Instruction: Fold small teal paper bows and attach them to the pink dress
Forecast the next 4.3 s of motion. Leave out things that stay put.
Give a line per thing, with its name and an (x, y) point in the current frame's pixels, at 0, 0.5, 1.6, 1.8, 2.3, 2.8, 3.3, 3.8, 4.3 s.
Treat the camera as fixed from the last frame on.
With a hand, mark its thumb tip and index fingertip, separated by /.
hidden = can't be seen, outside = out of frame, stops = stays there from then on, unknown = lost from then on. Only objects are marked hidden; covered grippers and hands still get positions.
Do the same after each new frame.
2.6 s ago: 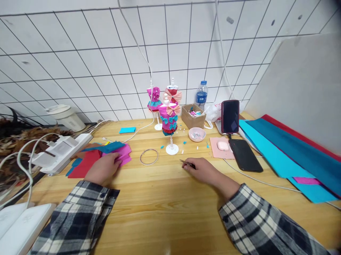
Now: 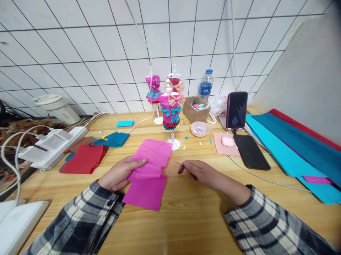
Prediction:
magenta pink paper sheet: (149, 174) (155, 180) (157, 181) (158, 182) (158, 188) (158, 185) stops
small dark metal snips: (184, 166) (186, 172) (182, 170) (181, 171) (179, 171) (180, 169) (178, 171) stops
left hand: (150, 161)/(154, 161) (157, 170)/(159, 165) (160, 169)/(161, 163) (161, 172)/(164, 165) (158, 163)/(161, 158) (160, 168)/(161, 158) (160, 165)/(160, 160) (160, 163)/(161, 157) (164, 170)/(164, 160)
right hand: (184, 160)/(180, 173) (182, 162)/(183, 179) (181, 164)/(180, 178) (181, 164)/(178, 178) (179, 167)/(178, 181) (181, 164)/(179, 179) (180, 166)/(179, 180) stops

